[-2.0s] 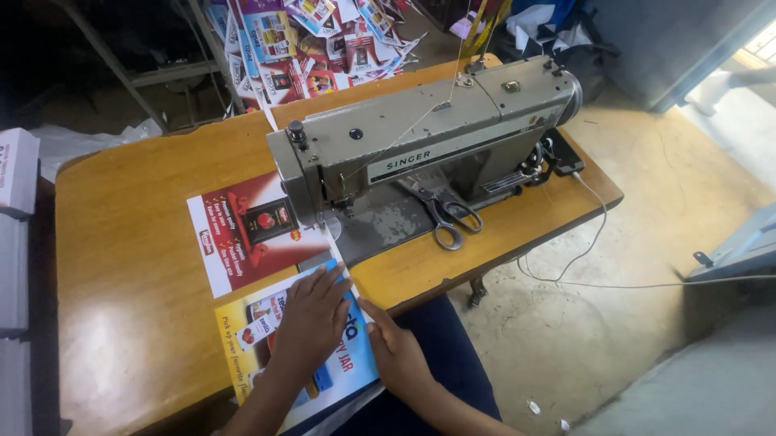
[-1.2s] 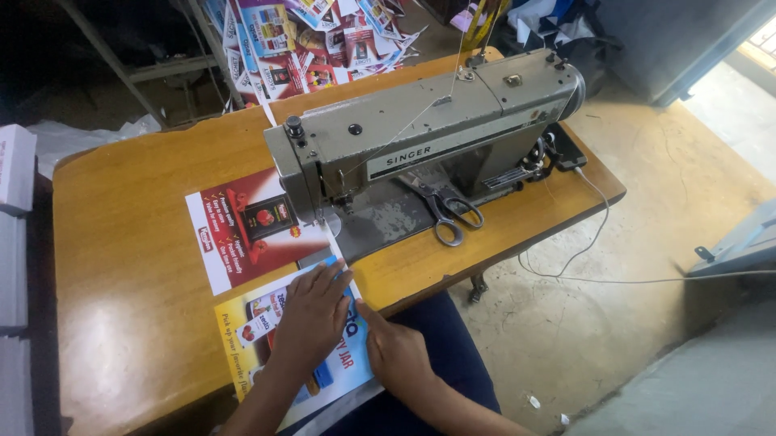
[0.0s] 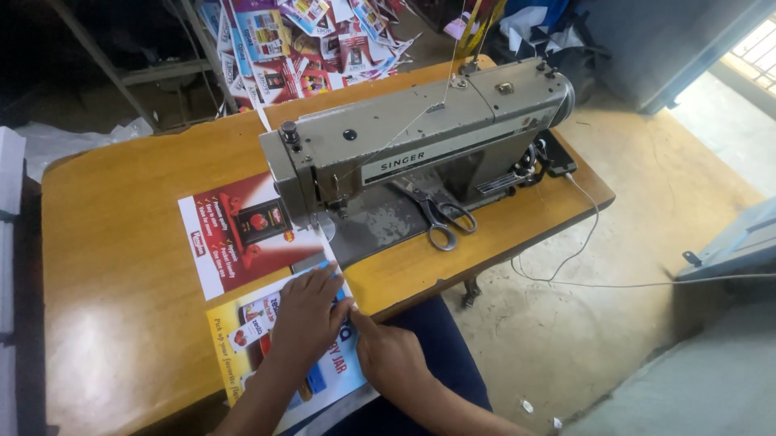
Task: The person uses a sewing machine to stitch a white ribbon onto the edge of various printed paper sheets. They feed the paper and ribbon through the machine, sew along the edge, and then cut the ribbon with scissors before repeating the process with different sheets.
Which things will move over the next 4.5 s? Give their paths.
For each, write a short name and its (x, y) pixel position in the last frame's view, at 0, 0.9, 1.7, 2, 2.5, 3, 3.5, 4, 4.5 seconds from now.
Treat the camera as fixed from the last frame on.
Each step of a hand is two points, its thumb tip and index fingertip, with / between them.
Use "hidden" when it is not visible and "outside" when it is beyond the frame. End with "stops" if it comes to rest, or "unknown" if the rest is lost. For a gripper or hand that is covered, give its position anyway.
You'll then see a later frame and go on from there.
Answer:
yellow and blue Zesta sheet: (291, 343) (286, 340) (286, 343) (283, 336) (275, 319) (271, 303) stops
white ribbon: (344, 287) (343, 291) (342, 288) (337, 281) (331, 268) (327, 258) (343, 294) (345, 304) (349, 300)
left hand: (350, 299)/(343, 280) (347, 300)/(340, 276) (348, 296)/(340, 278) (343, 289)/(337, 271) (336, 276)/(329, 258) (332, 264)/(325, 246) (335, 271)/(328, 264) (333, 273)/(332, 268) (350, 288)/(338, 264)
right hand: (360, 335)/(352, 308) (360, 334)/(348, 311) (359, 331)/(350, 309) (355, 322)/(346, 303) (344, 308)/(337, 289) (338, 294)/(332, 277) (356, 319)/(349, 292) (360, 345)/(357, 313) (370, 351)/(356, 318)

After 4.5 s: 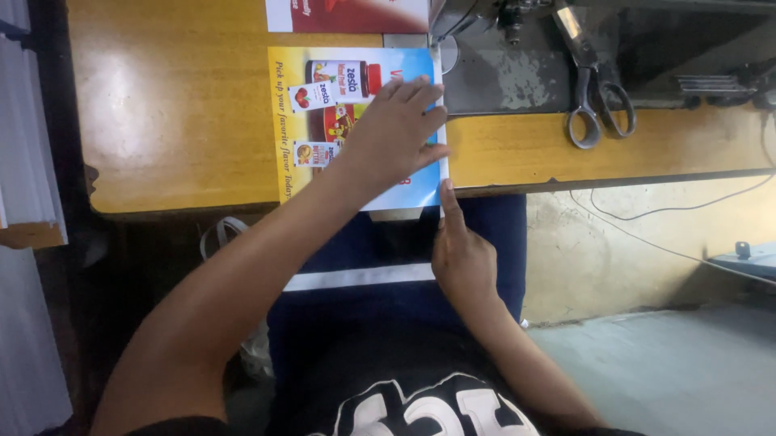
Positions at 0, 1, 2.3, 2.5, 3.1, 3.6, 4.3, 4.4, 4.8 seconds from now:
yellow and blue Zesta sheet: (356, 128) (354, 100) (353, 22) (349, 13) (350, 5) (350, 9) (347, 7) (344, 6) outside
white ribbon: (444, 163) (440, 139) (438, 75) (438, 69) (455, 115) (443, 145) (441, 135) (440, 130) (440, 142)
left hand: (449, 149)/(445, 114) (454, 149)/(439, 115) (420, 96)/(436, 86) (419, 85)/(433, 78) (421, 106)/(453, 86) (420, 94)/(443, 89) (451, 120)/(443, 100) (452, 134)/(440, 107) (457, 172)/(443, 139)
right hand: (444, 228)/(447, 188) (448, 208)/(442, 172) (440, 126)/(440, 103) (441, 114)/(439, 93) (470, 140)/(462, 89) (456, 193)/(453, 152) (443, 205)/(443, 157) (441, 211)/(444, 163) (443, 229)/(443, 188)

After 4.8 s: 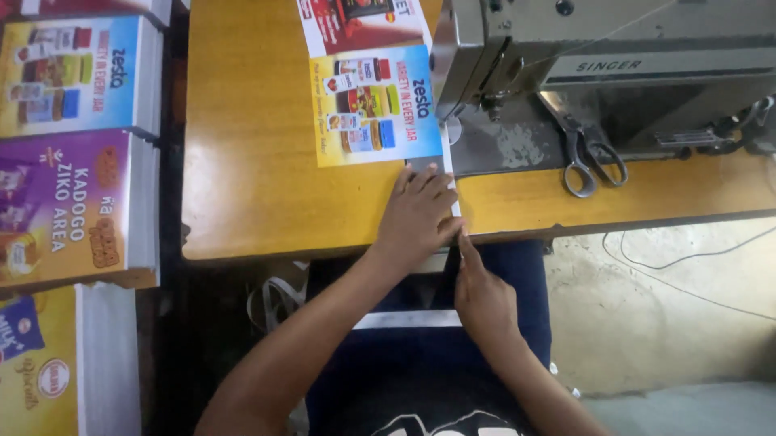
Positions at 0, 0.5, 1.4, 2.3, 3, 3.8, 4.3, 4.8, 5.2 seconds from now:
purple Kadogo sheet: hidden hidden hidden outside (11, 225) (234, 236) (384, 243) (432, 228) (438, 224)
left hand: (469, 221)/(456, 195) (467, 216)/(457, 195) (457, 201)/(454, 177) outside (150, 238)/(122, 238) unknown
right hand: (462, 271)/(460, 235) (462, 269)/(457, 233) (463, 261)/(461, 227) (453, 270)/(461, 232) (448, 271)/(461, 233) (452, 270)/(464, 228) (462, 263)/(464, 228) (463, 258)/(463, 229) (468, 257)/(464, 229)

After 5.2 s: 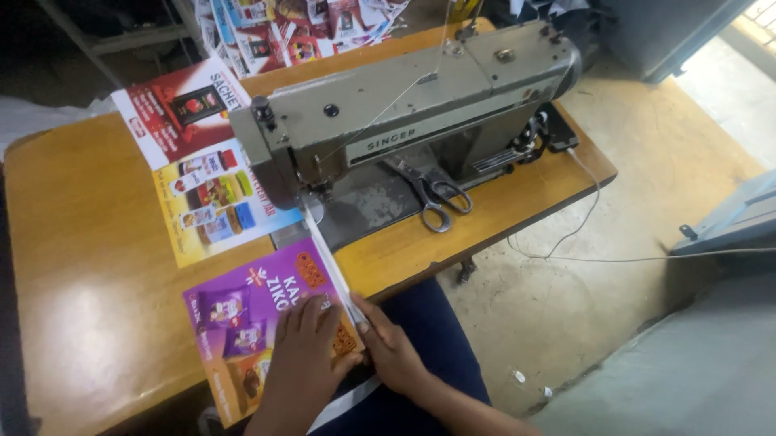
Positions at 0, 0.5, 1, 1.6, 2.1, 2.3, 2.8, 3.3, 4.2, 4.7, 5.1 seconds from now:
purple Kadogo sheet: (269, 329) (232, 328) (222, 338) (219, 340) (220, 330) (219, 328) (215, 329) (214, 328) (204, 295) stops
left hand: (358, 354)/(339, 307) (352, 352)/(335, 306) (362, 356)/(341, 312) (332, 287)/(320, 262) (330, 280)/(320, 256) (330, 279)/(321, 255) (325, 277)/(328, 245) (347, 283)/(326, 257) (333, 264)/(322, 250) (342, 274)/(325, 252) (341, 276)/(323, 253)
right hand: (360, 323)/(354, 295) (359, 318)/(349, 289) (359, 320)/(347, 291) (350, 325)/(345, 292) (354, 325)/(349, 293) (355, 326)/(350, 293) (354, 330)/(346, 297) (353, 335)/(342, 309) (352, 319)/(345, 288) (361, 336)/(343, 305) (364, 338)/(345, 303)

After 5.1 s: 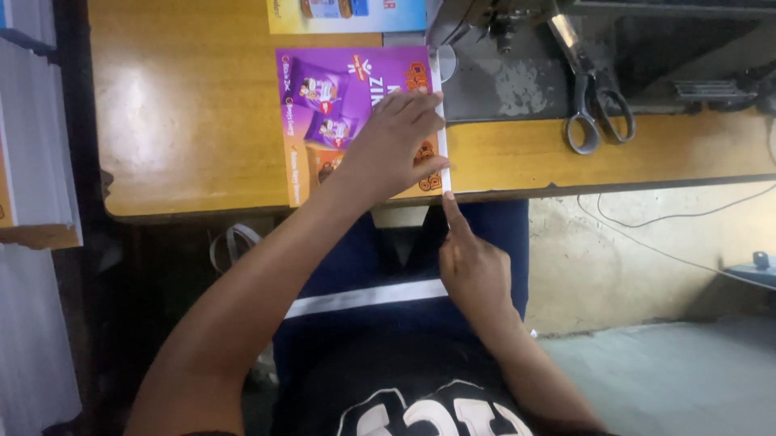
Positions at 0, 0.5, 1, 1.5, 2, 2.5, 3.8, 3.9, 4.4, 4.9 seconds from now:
purple Kadogo sheet: (361, 125) (359, 123) (360, 102) (353, 60) (350, 33) (361, 37) (363, 43) (361, 44) (365, 44) (367, 43)
white ribbon: (445, 172) (444, 166) (440, 148) (435, 114) (434, 97) (440, 101) (443, 153) (442, 153) (444, 156) (443, 163)
left hand: (452, 163)/(441, 127) (454, 186)/(440, 148) (451, 165)/(438, 130) (429, 144)/(436, 138) (423, 127)/(427, 114) (424, 131)/(436, 114) (447, 145)/(441, 113) (445, 148)/(441, 116) (447, 171)/(443, 138) (452, 166)/(440, 141)
right hand: (452, 238)/(446, 194) (450, 236)/(443, 198) (449, 216)/(442, 181) (440, 177)/(436, 147) (431, 150)/(434, 136) (441, 137)/(437, 120) (443, 226)/(446, 184) (444, 226)/(445, 185) (446, 232)/(449, 188) (452, 238)/(452, 196)

